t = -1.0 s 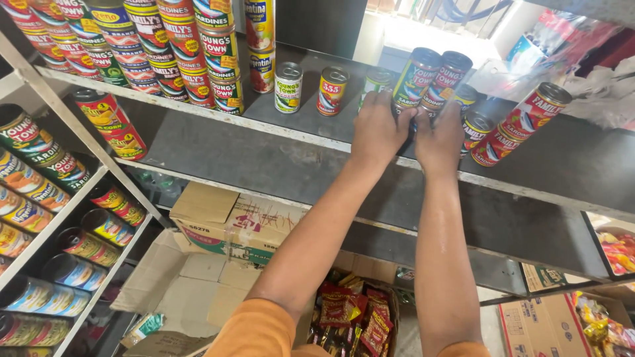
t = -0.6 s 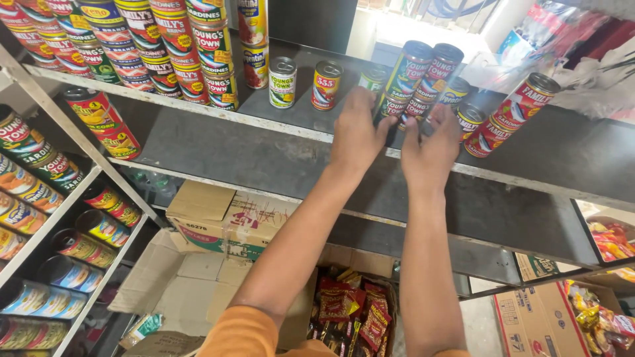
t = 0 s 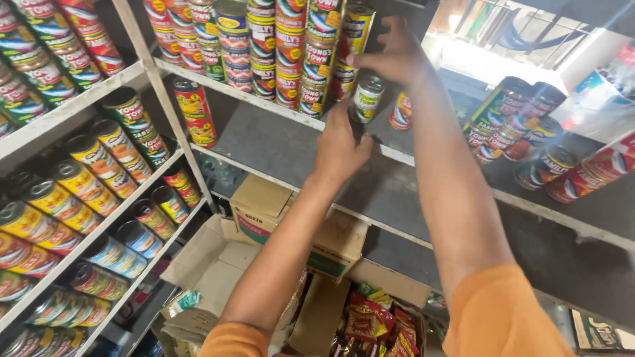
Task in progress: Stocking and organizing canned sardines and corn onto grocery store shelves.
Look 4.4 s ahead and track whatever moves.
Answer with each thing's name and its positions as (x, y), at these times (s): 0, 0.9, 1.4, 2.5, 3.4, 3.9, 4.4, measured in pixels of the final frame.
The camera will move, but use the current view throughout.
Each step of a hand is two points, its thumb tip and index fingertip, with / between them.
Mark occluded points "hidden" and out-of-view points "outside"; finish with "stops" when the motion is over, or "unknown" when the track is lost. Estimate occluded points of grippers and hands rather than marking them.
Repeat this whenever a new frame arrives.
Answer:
stack of two yellow Argentina cans: (351, 52) (354, 66) (355, 70) (359, 76) (360, 77) (361, 76) (362, 59)
left hand: (366, 134)/(341, 95) (390, 142)/(364, 117) (335, 128)/(326, 106) (329, 86)/(327, 61) (333, 92)/(329, 74) (335, 96)/(325, 78) (294, 100)/(277, 58)
right hand: (356, 54)/(389, 16) (346, 90)/(341, 61) (345, 93)/(342, 64) (352, 97)/(361, 72) (352, 96)/(366, 66) (351, 93)/(368, 68) (314, 107)/(340, 58)

